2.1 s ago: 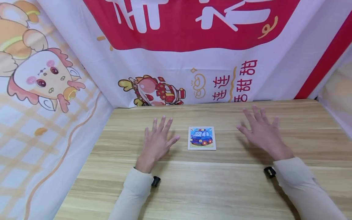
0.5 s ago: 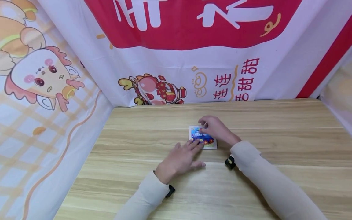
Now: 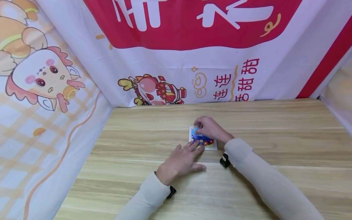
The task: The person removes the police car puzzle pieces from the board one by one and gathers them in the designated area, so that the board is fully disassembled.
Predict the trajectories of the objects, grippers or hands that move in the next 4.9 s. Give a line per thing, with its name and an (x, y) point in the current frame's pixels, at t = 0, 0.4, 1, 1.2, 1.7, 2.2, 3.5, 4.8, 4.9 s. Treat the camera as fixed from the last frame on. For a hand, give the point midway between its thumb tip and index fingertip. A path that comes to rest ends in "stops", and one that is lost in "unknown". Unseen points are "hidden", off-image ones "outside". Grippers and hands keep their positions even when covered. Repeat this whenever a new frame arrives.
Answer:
light blue corner puzzle piece: (195, 130) (195, 130) (194, 130) (194, 130) (195, 130) (194, 130) (194, 129) (206, 124) (209, 123)
right hand: (192, 129) (191, 131) (191, 131) (191, 131) (192, 131) (191, 131) (192, 128) (204, 121) (207, 119)

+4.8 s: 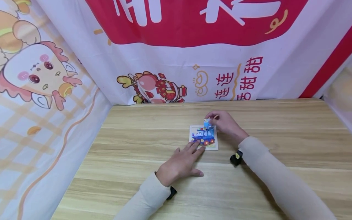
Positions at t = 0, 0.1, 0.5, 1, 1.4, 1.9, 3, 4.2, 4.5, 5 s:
light blue corner puzzle piece: (207, 123) (210, 122) (224, 116) (230, 114) stops
right hand: (205, 120) (208, 119) (221, 112) (227, 110) (226, 111) (226, 111) (227, 111) (199, 125) (197, 127) (196, 129)

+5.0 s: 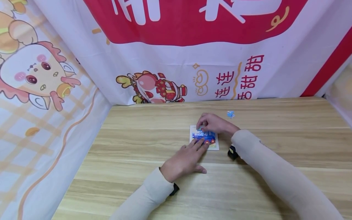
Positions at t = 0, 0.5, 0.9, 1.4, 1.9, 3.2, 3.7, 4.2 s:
puzzle piece with police siren: (201, 130) (202, 129) (201, 129) (201, 129) (201, 129) (204, 126) (212, 122) (222, 116)
right hand: (196, 129) (197, 130) (198, 130) (198, 130) (198, 129) (199, 125) (207, 119) (218, 113)

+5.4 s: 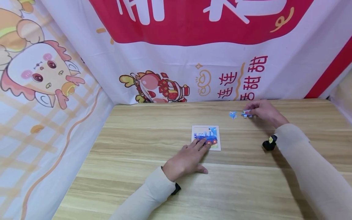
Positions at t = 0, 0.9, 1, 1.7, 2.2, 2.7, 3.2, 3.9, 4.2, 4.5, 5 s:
right hand: (242, 111) (243, 112) (243, 112) (243, 112) (231, 115) (218, 122) (209, 126) (208, 131) stops

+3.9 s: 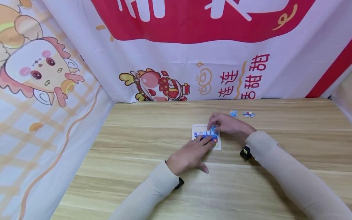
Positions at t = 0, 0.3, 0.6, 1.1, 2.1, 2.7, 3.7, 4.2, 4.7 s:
blue sky corner puzzle piece: (214, 130) (214, 130) (214, 129) (214, 129) (214, 128) (222, 121) (261, 113) stops
right hand: (209, 130) (209, 131) (209, 131) (210, 130) (209, 128) (219, 119) (257, 110) (261, 110) (260, 111)

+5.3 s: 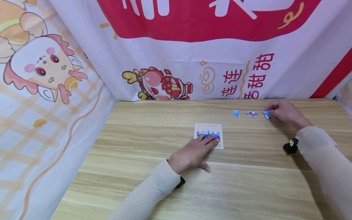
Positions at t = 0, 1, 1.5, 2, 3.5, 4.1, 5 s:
right hand: (264, 111) (264, 112) (260, 109) (240, 110) (200, 129) (199, 131) (199, 131)

